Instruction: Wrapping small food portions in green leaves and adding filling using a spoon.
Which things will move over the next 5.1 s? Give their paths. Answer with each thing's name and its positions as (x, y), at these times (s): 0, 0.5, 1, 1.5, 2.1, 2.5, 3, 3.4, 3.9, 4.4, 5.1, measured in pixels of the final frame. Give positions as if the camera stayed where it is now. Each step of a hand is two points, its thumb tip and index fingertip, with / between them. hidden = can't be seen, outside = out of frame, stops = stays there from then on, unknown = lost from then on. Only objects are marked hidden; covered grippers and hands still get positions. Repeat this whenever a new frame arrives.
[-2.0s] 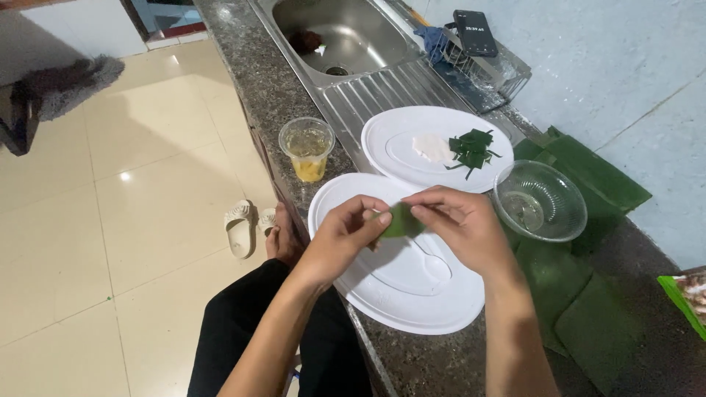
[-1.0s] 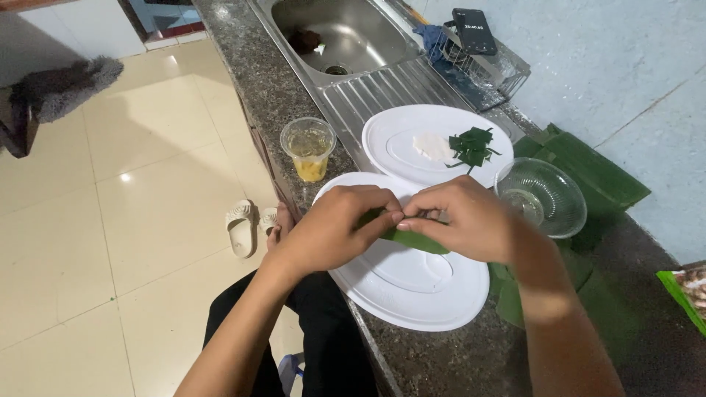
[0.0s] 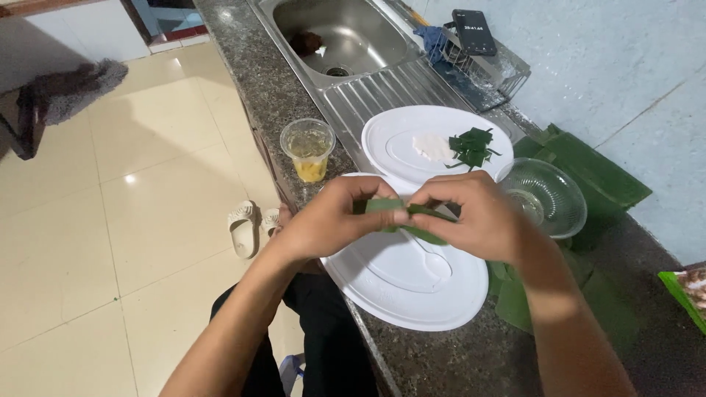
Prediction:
green banana leaf piece: (382, 210) (379, 208) (380, 205) (383, 215) (381, 210) (380, 211) (375, 224) (365, 227) (362, 229) (377, 237) (387, 244)
green banana leaf piece: (429, 224) (428, 220) (428, 213) (429, 220) (427, 218) (421, 215) (438, 207) (444, 239) (414, 204) stops
white plastic spoon: (425, 253) (425, 253) (425, 253) (425, 253) (425, 253) (425, 253) (425, 253) (425, 253) (425, 253) (469, 223) (559, 190)
left hand: (404, 215)/(403, 213) (402, 225)/(398, 221) (403, 215)/(400, 213) (396, 236)/(395, 228) (389, 229)/(389, 230) (382, 223)/(383, 217) (378, 234)/(380, 222) (363, 237)/(365, 214) (353, 231)/(355, 213) (362, 235)/(362, 222) (374, 241)/(368, 218)
right hand: (412, 221)/(404, 218) (406, 225)/(404, 230) (410, 216)/(400, 220) (408, 230)/(399, 235) (406, 227)/(401, 231) (402, 217)/(397, 222) (425, 204)/(415, 197) (441, 223)/(443, 213) (418, 220)/(426, 200) (462, 233)/(457, 227) (566, 192)/(562, 189)

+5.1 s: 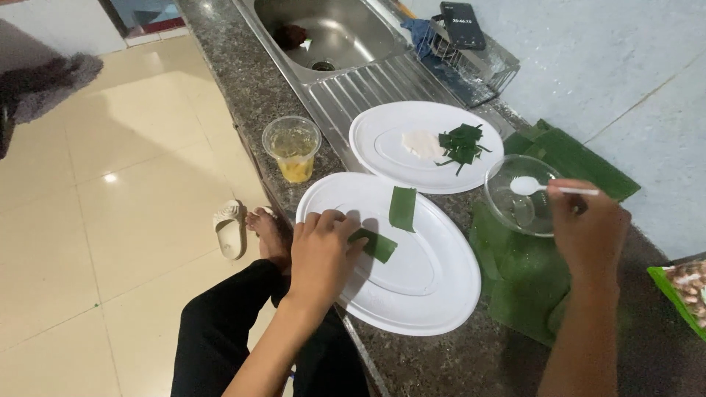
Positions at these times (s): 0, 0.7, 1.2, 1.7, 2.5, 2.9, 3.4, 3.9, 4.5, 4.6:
white plastic spoon: (549, 189) (402, 228) (402, 228) (405, 227) (404, 226) (399, 230) (395, 233) stops
left hand: (362, 242)/(354, 219) (377, 263)/(360, 233) (376, 262)/(360, 232) (377, 262)/(360, 232) (376, 264)/(360, 232) (377, 264)/(360, 233) (376, 264)/(360, 233) (376, 266)/(360, 233) stops
right hand: (555, 188)/(551, 186) (407, 229)/(407, 222) (410, 229)/(406, 222) (413, 232)/(407, 225) (415, 227)/(410, 219) (413, 227)/(407, 221) (407, 232)/(402, 226) (408, 231)/(403, 226) (412, 231)/(407, 224) (401, 230)/(397, 223)

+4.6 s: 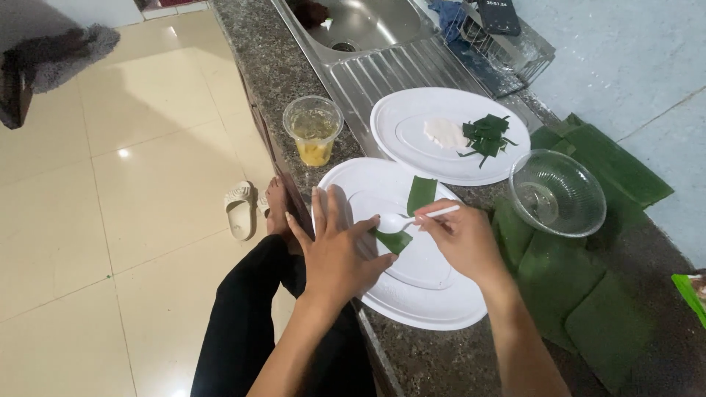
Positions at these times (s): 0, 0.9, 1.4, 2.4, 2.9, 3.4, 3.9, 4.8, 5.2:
white plastic spoon: (416, 219) (414, 223) (463, 200) (443, 118) (443, 125) (451, 129) (449, 129) hidden hidden
small white piece of food filling: hidden hidden hidden hidden hidden hidden hidden (438, 134) (440, 152)
left hand: (393, 262)/(377, 224) (389, 260)/(376, 222) (390, 258)/(378, 220) (406, 141)/(411, 134) (407, 142)/(415, 131) (411, 141)/(419, 134) (418, 143)/(419, 137) (423, 127)/(426, 120) (429, 152)/(436, 146)
right hand: (420, 222)/(416, 215) (423, 227)/(418, 224) (472, 201)/(466, 196) (443, 119)/(436, 118) (447, 124)/(438, 125) (453, 132)/(448, 130) (448, 131)/(443, 131) (462, 150)/(472, 129) (440, 158)/(436, 142)

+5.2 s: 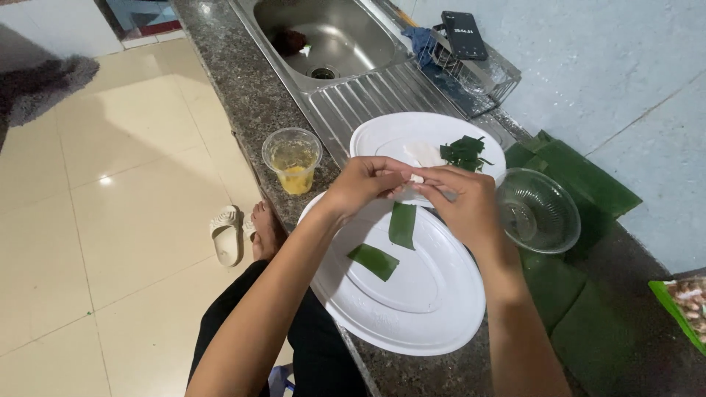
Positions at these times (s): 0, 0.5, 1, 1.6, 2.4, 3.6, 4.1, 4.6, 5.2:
small white piece of food filling: (416, 179) (393, 176) (384, 174) (385, 232) (384, 246) (384, 247) (385, 246) (387, 246) (380, 242)
left hand: (405, 178)/(412, 172) (388, 175)/(392, 168) (379, 176)/(380, 165) (396, 241)/(388, 202) (395, 254)/(386, 217) (387, 253)/(378, 221) (392, 257)/(381, 216) (393, 256)/(382, 216) (376, 247)/(374, 234)
right hand: (416, 185)/(411, 170) (435, 149)/(432, 145) (427, 162)/(423, 161) (387, 240)/(381, 227) (385, 245)/(379, 241) (387, 253)/(379, 240) (383, 247)/(378, 247) (381, 252)/(373, 246) (389, 244)/(382, 240)

